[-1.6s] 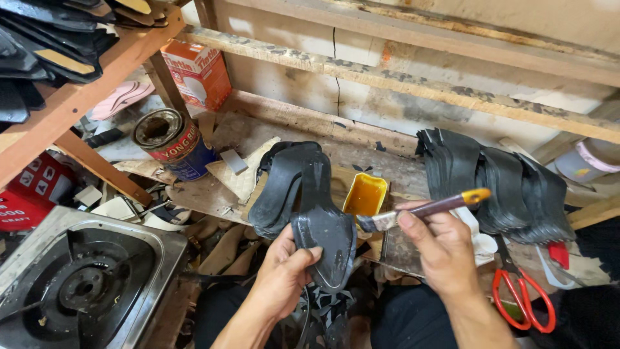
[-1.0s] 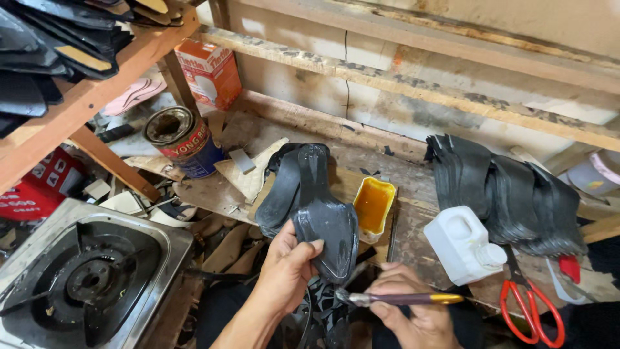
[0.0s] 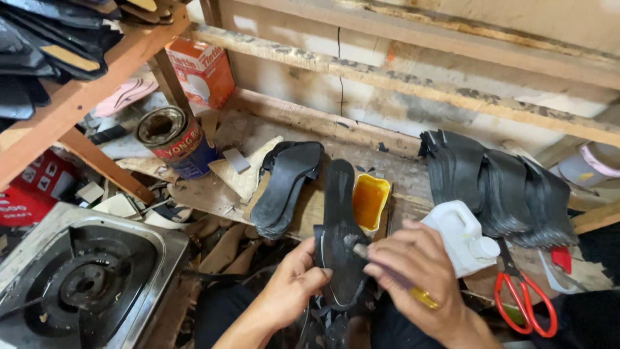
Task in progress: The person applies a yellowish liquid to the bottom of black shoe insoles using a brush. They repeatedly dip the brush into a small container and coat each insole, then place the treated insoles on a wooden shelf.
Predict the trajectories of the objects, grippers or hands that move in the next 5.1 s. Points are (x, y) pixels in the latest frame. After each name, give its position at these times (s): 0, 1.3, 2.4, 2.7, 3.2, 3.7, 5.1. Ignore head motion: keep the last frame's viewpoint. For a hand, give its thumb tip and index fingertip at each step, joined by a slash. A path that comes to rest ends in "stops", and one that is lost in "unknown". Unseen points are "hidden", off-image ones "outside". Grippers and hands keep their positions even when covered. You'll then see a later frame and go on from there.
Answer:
purple brush with yellow tip: (392, 275) (459, 239) outside outside outside (596, 200) (408, 202)
black insole with toe strap: (340, 235) (380, 187) outside outside outside hidden hidden
black insole with toe strap: (284, 186) (284, 186) (284, 186) (284, 186) (284, 186) (288, 174) (294, 240)
left hand: (329, 272)/(342, 245) (374, 239)/(381, 196) (298, 215)/(292, 185) (300, 217)/(293, 187) (300, 217)/(295, 185) (292, 181)/(272, 154) (297, 242)/(315, 243)
right hand: (375, 276)/(374, 256) (418, 263)/(474, 206) outside outside outside (553, 203)/(560, 173) (397, 209)/(393, 213)

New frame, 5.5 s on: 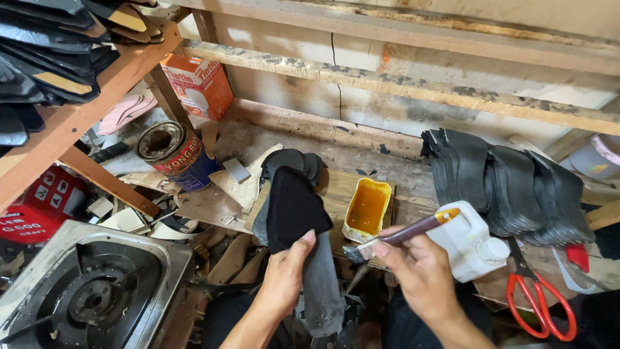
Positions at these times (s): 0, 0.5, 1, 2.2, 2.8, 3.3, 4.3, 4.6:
purple brush with yellow tip: (402, 235) (398, 247) (395, 249) (409, 284) (437, 276) (457, 222) (412, 193) (429, 193)
black insole with toe strap: (308, 244) (326, 249) (329, 242) (319, 209) (300, 208) (360, 269) (317, 266) (333, 270)
left hand: (307, 237)/(320, 253) (324, 240)/(329, 261) (324, 231)/(328, 248) (316, 199)/(325, 232) (295, 203)/(321, 219) (291, 285)/(315, 257) (308, 289)/(304, 268) (321, 297)/(316, 271)
right hand: (380, 247)/(380, 236) (371, 254)/(377, 241) (372, 263)/(375, 250) (379, 282)/(390, 268) (399, 272)/(410, 249) (417, 248)/(431, 195) (396, 207)/(398, 207) (404, 205)/(404, 199)

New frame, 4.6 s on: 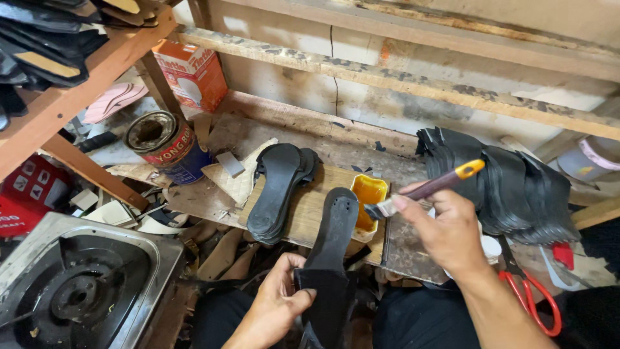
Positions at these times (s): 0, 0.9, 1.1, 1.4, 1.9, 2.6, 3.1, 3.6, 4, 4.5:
purple brush with yellow tip: (424, 191) (378, 266) (378, 264) (378, 269) (372, 286) (454, 210) (364, 217) (372, 222) (385, 224) (420, 211)
black insole with toe strap: (326, 267) (329, 255) (332, 255) (332, 256) (332, 258) (331, 275) (361, 279) (326, 253) (322, 251) (296, 240)
left hand: (314, 294)/(309, 268) (319, 280)/(316, 255) (319, 281)/(315, 256) (318, 281)/(315, 256) (319, 283)/(317, 259) (306, 297)/(305, 276) (335, 285)/(335, 280) (309, 248)/(305, 240) (300, 239)/(297, 231) (285, 235)/(284, 226)
right hand: (399, 202)/(400, 196) (360, 270)/(364, 255) (368, 275)/(368, 256) (367, 278)/(366, 262) (363, 283)/(364, 268) (423, 215)/(429, 206) (355, 247)/(356, 195) (352, 246)/(362, 193) (365, 242)/(372, 203) (404, 217)/(393, 210)

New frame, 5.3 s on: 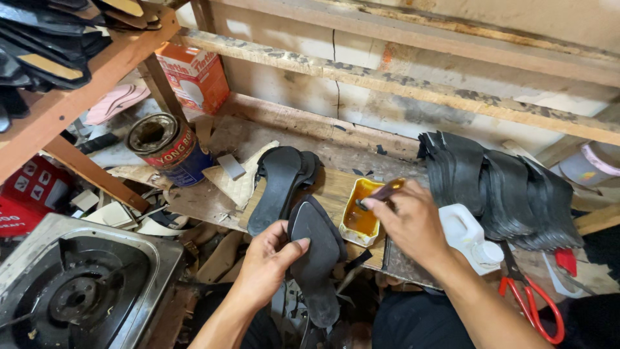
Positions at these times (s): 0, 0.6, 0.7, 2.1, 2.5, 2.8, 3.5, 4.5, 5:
purple brush with yellow tip: (381, 194) (401, 212) (407, 204) (403, 233) (403, 264) (399, 271) (387, 287) (380, 198) (414, 217)
black insole with toe strap: (315, 260) (323, 265) (324, 266) (322, 270) (320, 267) (320, 266) (325, 264) (292, 244) (301, 244)
left hand: (307, 242)/(308, 239) (315, 245)/(319, 237) (318, 246)/(321, 238) (310, 241)/(318, 225) (303, 235)/(310, 219) (302, 231)/(309, 217) (305, 228)/(311, 214) (263, 222)/(268, 205) (273, 215)/(280, 193)
right hand: (366, 209)/(375, 209) (392, 215)/(391, 218) (392, 214)/(389, 217) (383, 245)/(381, 236) (387, 266)/(385, 256) (382, 274)/(380, 263) (358, 287)/(367, 268) (372, 207)/(374, 204) (402, 233)/(397, 226)

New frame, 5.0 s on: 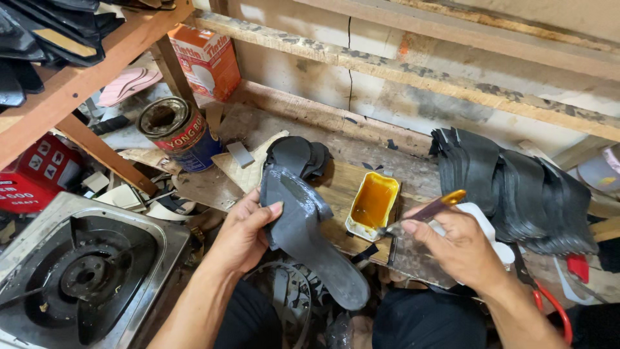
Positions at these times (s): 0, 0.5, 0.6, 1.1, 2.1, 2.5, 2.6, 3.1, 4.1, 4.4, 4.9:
purple brush with yellow tip: (422, 214) (406, 254) (418, 251) (393, 258) (451, 251) (440, 236) (425, 229) (400, 201) (413, 195) (423, 191) (400, 236)
black insole with toe strap: (306, 236) (309, 243) (309, 243) (309, 234) (284, 208) (309, 235) (322, 250) (352, 288) (311, 262) (323, 265) (324, 260)
left hand: (280, 205)/(288, 183) (287, 205)/(295, 187) (285, 207)/(293, 188) (288, 203)/(293, 183) (247, 208)/(241, 188) (270, 251)/(263, 220) (282, 268)/(273, 234) (322, 326)/(335, 293) (302, 295)/(305, 263) (307, 303)/(316, 270) (312, 298)/(318, 264)
right hand: (409, 229)/(404, 223) (390, 271)/(388, 260) (396, 270)/(392, 258) (375, 272)/(376, 258) (411, 256)/(418, 243) (414, 249)/(437, 210) (400, 255)/(432, 203) (383, 233)/(400, 173) (397, 210)/(403, 207) (403, 203)/(402, 196) (379, 247)/(378, 235)

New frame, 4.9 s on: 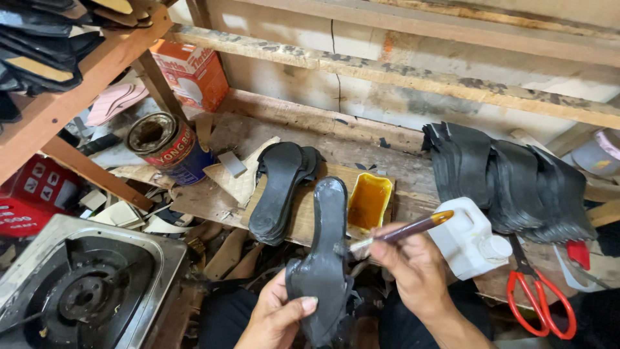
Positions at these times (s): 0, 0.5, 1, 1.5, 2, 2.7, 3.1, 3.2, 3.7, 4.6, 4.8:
purple brush with yellow tip: (397, 235) (412, 204) (394, 243) (411, 245) (404, 276) (408, 280) (392, 305) (392, 301) (368, 296) (363, 325) (382, 300)
black insole with toe strap: (324, 264) (338, 272) (325, 251) (329, 245) (324, 229) (329, 232) (328, 235) (323, 239) (329, 244) (331, 238) (327, 242)
left hand: (313, 303)/(318, 268) (327, 309)/(332, 278) (320, 286)/(321, 258) (326, 271)/(328, 252) (325, 248)/(323, 228) (330, 255)/(327, 231) (326, 264)/(325, 237) (320, 266)/(321, 240) (316, 295)/(327, 256) (314, 297)/(329, 255) (314, 287)/(325, 254)
right hand: (377, 247)/(375, 235) (384, 210)/(391, 199) (369, 255)/(375, 244) (376, 259)/(381, 248) (367, 278)/(377, 266) (373, 277)/(381, 268) (362, 297)/(370, 288) (367, 300)/(372, 288) (352, 297)/(354, 281) (342, 313)/(346, 298) (354, 300)/(359, 284)

